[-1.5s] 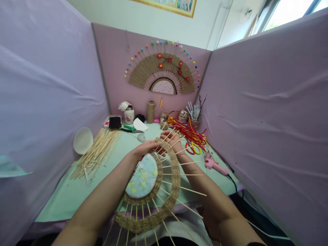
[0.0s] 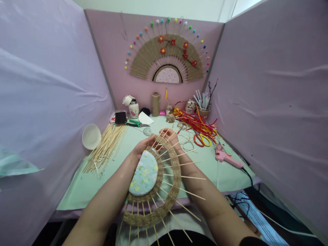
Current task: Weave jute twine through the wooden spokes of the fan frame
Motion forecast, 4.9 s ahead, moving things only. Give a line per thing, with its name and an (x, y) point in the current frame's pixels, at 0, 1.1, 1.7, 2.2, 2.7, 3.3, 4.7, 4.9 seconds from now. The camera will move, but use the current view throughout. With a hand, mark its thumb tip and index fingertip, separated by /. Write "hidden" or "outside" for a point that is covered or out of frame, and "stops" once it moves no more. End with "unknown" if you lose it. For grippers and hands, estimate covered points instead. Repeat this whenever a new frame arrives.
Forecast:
strand of jute twine: (167, 133) (167, 132) (167, 132) (169, 130) (171, 129) (174, 125) (158, 130) (158, 130)
left hand: (155, 136)/(161, 138) (152, 132)/(164, 135) (154, 133)/(164, 137) (156, 136)/(164, 136) (156, 136)/(164, 136) (156, 136)/(163, 136) (152, 131)/(167, 134) (155, 133)/(167, 133)
right hand: (160, 131)/(162, 132) (161, 131)/(163, 131) (161, 131)/(163, 132) (166, 127)/(167, 129) (169, 124)/(171, 130) (174, 123)/(177, 122) (155, 130)/(155, 126) (155, 133)/(156, 126)

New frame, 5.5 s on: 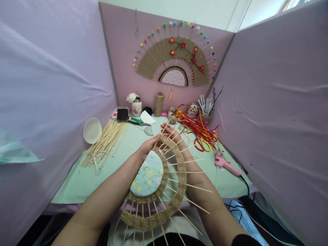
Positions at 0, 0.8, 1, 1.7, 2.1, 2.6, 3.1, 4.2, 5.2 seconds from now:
semicircular woven fan frame with wooden spokes: (158, 183) (158, 183) (157, 183) (156, 176) (156, 175) (157, 174) (152, 177) (149, 179) (152, 179)
strand of jute twine: (166, 126) (178, 124) (180, 123) (176, 129) (176, 129) (176, 128) (168, 133) (168, 137) (170, 122)
left hand: (161, 135)/(168, 133) (162, 135)/(168, 136) (162, 135)/(167, 135) (155, 130)/(159, 130) (156, 129)/(155, 130) (159, 130)/(155, 131) (149, 125)/(149, 129) (148, 123)/(150, 131) (157, 133)/(155, 135)
right hand: (164, 126)/(166, 123) (180, 119)/(180, 120) (183, 119)/(182, 123) (177, 124)/(181, 129) (179, 122)/(184, 130) (180, 122)/(184, 130) (166, 132)/(167, 134) (166, 138)/(172, 139) (173, 123)/(175, 119)

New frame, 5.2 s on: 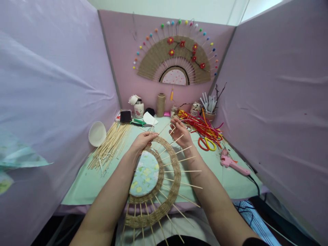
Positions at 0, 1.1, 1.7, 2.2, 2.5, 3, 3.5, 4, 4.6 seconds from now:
semicircular woven fan frame with wooden spokes: (156, 180) (152, 179) (151, 179) (151, 179) (151, 178) (151, 178) (150, 177) (149, 175) (148, 171)
strand of jute twine: (172, 122) (169, 142) (168, 143) (168, 142) (169, 140) (175, 130) (175, 132) (172, 136) (165, 140)
left hand: (159, 134)/(157, 136) (150, 128)/(152, 132) (153, 132)/(156, 134) (153, 134)/(156, 134) (153, 134)/(156, 133) (153, 134)/(155, 133) (151, 134)/(153, 133) (147, 132)/(150, 131) (142, 129)/(144, 126)
right hand: (175, 123)/(177, 119) (168, 146)/(167, 147) (168, 147)/(167, 147) (168, 145)/(168, 145) (170, 144)/(169, 143) (176, 129)/(178, 132) (178, 129)/(180, 132) (174, 136)/(177, 138) (165, 144)/(167, 144)

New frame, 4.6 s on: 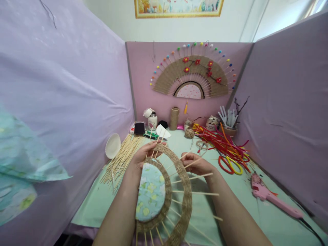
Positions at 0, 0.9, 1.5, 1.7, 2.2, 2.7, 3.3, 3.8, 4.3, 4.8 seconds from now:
semicircular woven fan frame with wooden spokes: (163, 194) (172, 199) (171, 197) (170, 194) (174, 192) (177, 186) (168, 172) (167, 170) (166, 170) (166, 163)
strand of jute twine: (182, 158) (194, 151) (198, 146) (198, 146) (192, 154) (195, 153) (193, 149) (200, 144) stops
left hand: (157, 144)/(160, 140) (157, 146)/(158, 143) (156, 146)/(156, 142) (154, 144)/(155, 141) (154, 144)/(154, 141) (164, 163)/(166, 156) (158, 149)/(157, 150) (156, 148)/(155, 148) (156, 148)/(156, 149) (153, 145)/(151, 144)
right hand: (183, 163)/(185, 163) (197, 147)/(199, 154) (200, 142)/(199, 147) (204, 139)/(201, 144) (185, 168)/(180, 163) (188, 161)/(185, 158) (194, 147)/(192, 150) (205, 139)/(200, 145) (203, 140)/(201, 145) (208, 137)/(199, 143)

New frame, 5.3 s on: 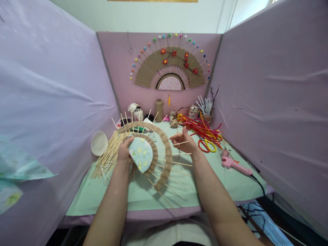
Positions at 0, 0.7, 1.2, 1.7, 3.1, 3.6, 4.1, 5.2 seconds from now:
semicircular woven fan frame with wooden spokes: (149, 151) (150, 150) (148, 148) (148, 145) (186, 127) stops
strand of jute twine: (175, 137) (173, 138) (179, 136) (179, 138) (171, 156) stops
left hand: (135, 136)/(134, 137) (137, 138)/(134, 137) (134, 137)/(132, 137) (132, 136)/(133, 136) (164, 137)/(166, 134) unknown
right hand: (183, 125)/(171, 138) (174, 134)/(171, 139) (181, 133)/(179, 137) (188, 128)/(178, 138) (186, 132)/(187, 131) (189, 130)/(190, 131) (186, 132)/(187, 132) (186, 131)/(187, 131)

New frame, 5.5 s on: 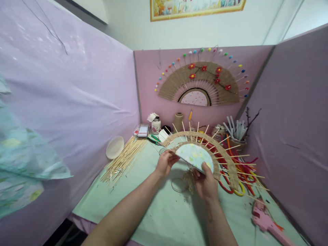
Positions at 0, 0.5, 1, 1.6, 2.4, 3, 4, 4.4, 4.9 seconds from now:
semicircular woven fan frame with wooden spokes: (200, 153) (188, 153) (184, 152) (170, 148) (166, 148) (164, 148) (163, 146) stops
strand of jute twine: (180, 184) (180, 184) (180, 184) (193, 165) (200, 165) (201, 167) (185, 169) (189, 167) (196, 173)
left hand: (174, 154)/(174, 152) (178, 161)/(183, 159) (176, 158)/(179, 156) (162, 149)/(165, 144) (158, 147)/(162, 143) (157, 146)/(161, 143) (156, 146)/(158, 143) (153, 145)/(155, 142) (154, 145)/(154, 143)
right hand: (200, 162)/(201, 160) (187, 167)/(189, 163) (179, 169)/(184, 161) (195, 165)/(192, 162) (203, 168)/(199, 162) (204, 168)/(201, 165) (184, 171)/(181, 169) (189, 170)/(188, 166) (198, 173)/(195, 171)

